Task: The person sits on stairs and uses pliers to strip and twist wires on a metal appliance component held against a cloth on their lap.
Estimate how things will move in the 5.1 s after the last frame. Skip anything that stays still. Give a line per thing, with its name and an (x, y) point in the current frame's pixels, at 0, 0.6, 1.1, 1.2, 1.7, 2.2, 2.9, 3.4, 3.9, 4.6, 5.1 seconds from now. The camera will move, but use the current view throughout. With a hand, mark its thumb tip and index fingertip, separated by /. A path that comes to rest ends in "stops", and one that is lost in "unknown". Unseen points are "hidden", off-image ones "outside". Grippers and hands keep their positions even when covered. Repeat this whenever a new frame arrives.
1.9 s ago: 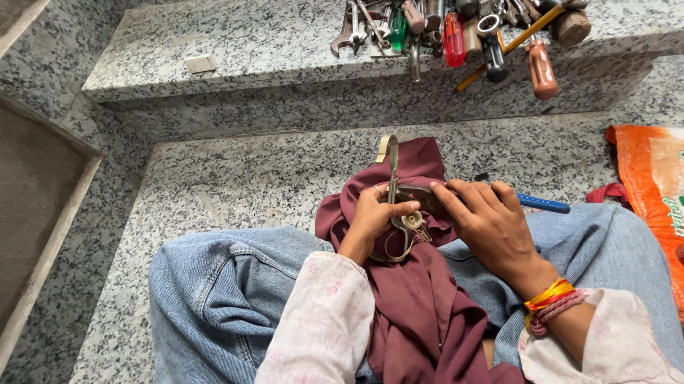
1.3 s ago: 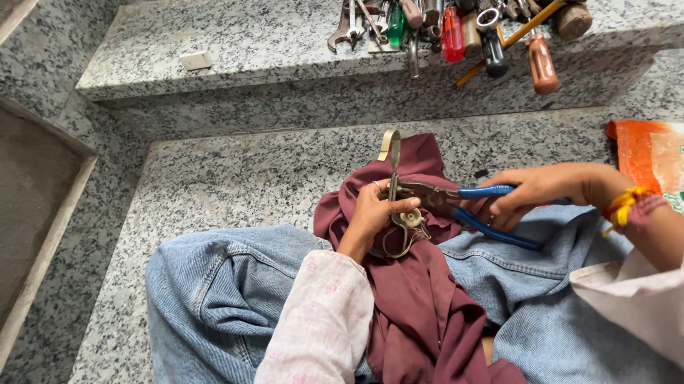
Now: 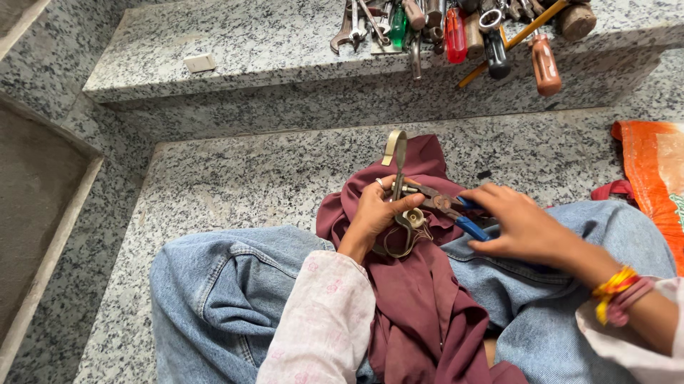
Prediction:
blue-handled pliers: (462, 212) (463, 213) (466, 216) (467, 215) (459, 216) (467, 204) (478, 209) (480, 213) (482, 210) (480, 199) (478, 204)
left hand: (420, 198)/(416, 185) (421, 202)/(419, 187) (417, 201)/(417, 180) (418, 203)/(419, 181) (423, 208)/(424, 184) (425, 206)/(420, 184) (401, 184)/(422, 181) (404, 184)/(423, 179) (405, 184)/(424, 180) (401, 181)/(418, 180) (398, 179)/(413, 176)
right hand: (474, 244)/(460, 191) (495, 213)/(465, 223) (513, 213)/(453, 222) (508, 225)/(453, 220) (484, 257)/(461, 214) (501, 230)/(468, 176) (513, 242)/(466, 182) (522, 251)/(484, 207) (535, 255)/(480, 209) (524, 228)/(486, 202) (528, 249)/(478, 201)

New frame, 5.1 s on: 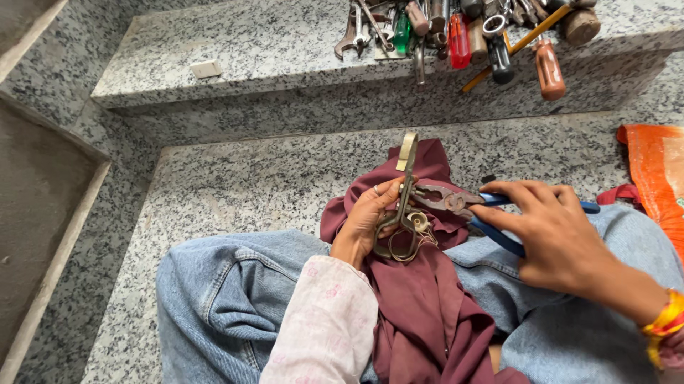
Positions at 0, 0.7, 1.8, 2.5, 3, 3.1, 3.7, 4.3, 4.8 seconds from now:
blue-handled pliers: (477, 208) (482, 218) (486, 213) (488, 213) (489, 217) (489, 218) (478, 208) (483, 209) (476, 218)
right hand: (527, 253)/(476, 205) (551, 264)/(477, 215) (546, 250)/(498, 205) (544, 264)/(496, 215) (547, 266)/(493, 220) (548, 267)/(492, 221) (533, 245)/(484, 208) (538, 258)/(485, 208) (536, 272)/(470, 215)

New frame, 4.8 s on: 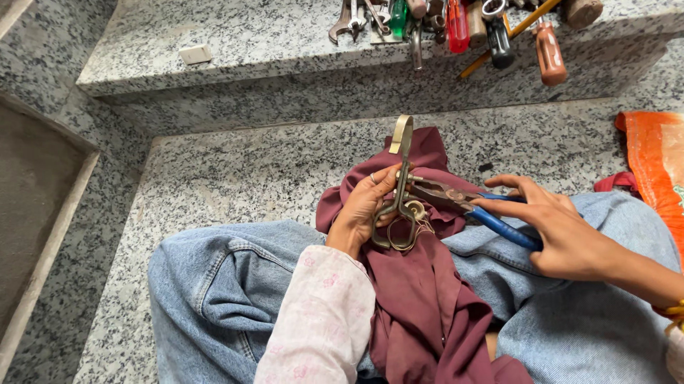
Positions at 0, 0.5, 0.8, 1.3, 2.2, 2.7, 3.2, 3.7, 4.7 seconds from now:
blue-handled pliers: (476, 204) (474, 200) (472, 189) (470, 185) (479, 195) (467, 204) (466, 196) (482, 197) (475, 203)
left hand: (394, 172)/(408, 168) (396, 173)/(411, 171) (393, 175)/(408, 172) (390, 167)/(408, 164) (380, 170)/(399, 164) (386, 171)/(402, 165) (379, 169)/(398, 161) (381, 167)/(399, 160) (387, 171)/(402, 164)
right hand: (535, 258)/(470, 200) (531, 249)/(473, 197) (517, 207)/(465, 189) (528, 206)/(486, 184) (552, 248)/(472, 195) (533, 260)/(465, 208) (522, 247)/(469, 199) (543, 258)/(490, 202) (553, 266)/(477, 203)

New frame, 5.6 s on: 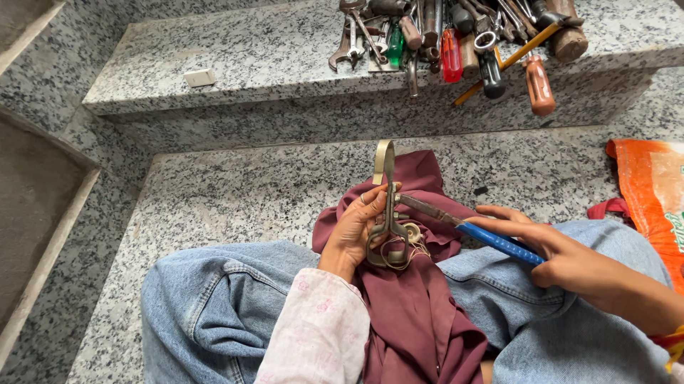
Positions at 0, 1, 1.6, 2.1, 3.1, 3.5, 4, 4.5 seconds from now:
blue-handled pliers: (463, 224) (462, 212) (463, 212) (465, 208) (481, 200) (475, 219) (463, 227) (463, 199)
right hand: (537, 287)/(465, 224) (521, 239)/(467, 191) (518, 227)/(471, 210) (505, 216)/(480, 192) (543, 219)/(484, 189) (536, 269)/(472, 226) (525, 276)/(462, 237) (507, 204)/(478, 187)

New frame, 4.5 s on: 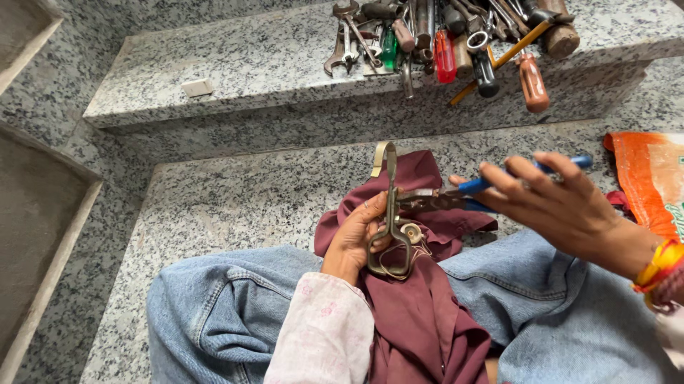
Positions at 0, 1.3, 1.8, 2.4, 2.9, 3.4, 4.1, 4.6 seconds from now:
blue-handled pliers: (461, 197) (466, 226) (460, 225) (466, 211) (465, 234) (460, 225) stops
right hand: (504, 202)/(475, 185) (548, 278)/(468, 233) (536, 279)/(460, 236) (527, 238)/(474, 207) (542, 286)/(467, 241) (538, 280)/(462, 236) (556, 286)/(473, 236) (560, 279)/(484, 244)

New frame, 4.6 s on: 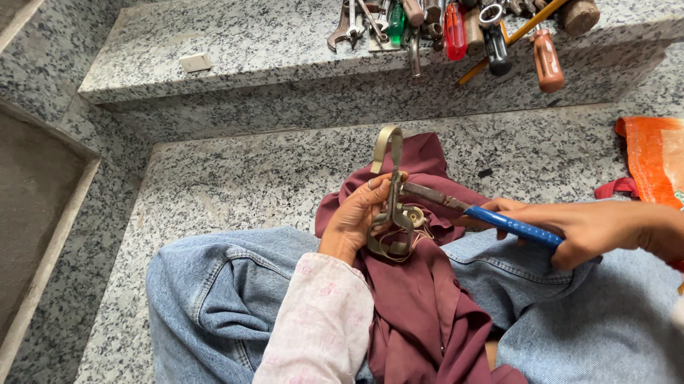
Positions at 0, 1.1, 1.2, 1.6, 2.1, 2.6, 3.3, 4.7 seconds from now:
brass hook-shaped metal component: (393, 195) (391, 194) (391, 193) (391, 193) (393, 193) (393, 192) (385, 186) (379, 186)
blue-handled pliers: (468, 211) (479, 199) (483, 202) (474, 217) (459, 217) (486, 200) (475, 202) (454, 202)
left hand: (385, 183)/(401, 177) (383, 180)/(397, 174) (383, 178)/(395, 173) (385, 181)/(395, 171) (385, 180)/(395, 169) (385, 178)/(394, 170) (377, 173)/(386, 166) (371, 174)/(380, 168)
right hand: (564, 266)/(487, 230) (567, 226)/(489, 198) (561, 245)/(486, 204) (545, 275)/(472, 217) (545, 285)/(465, 227) (547, 253)/(493, 200) (530, 251)/(476, 206) (510, 227)/(461, 201)

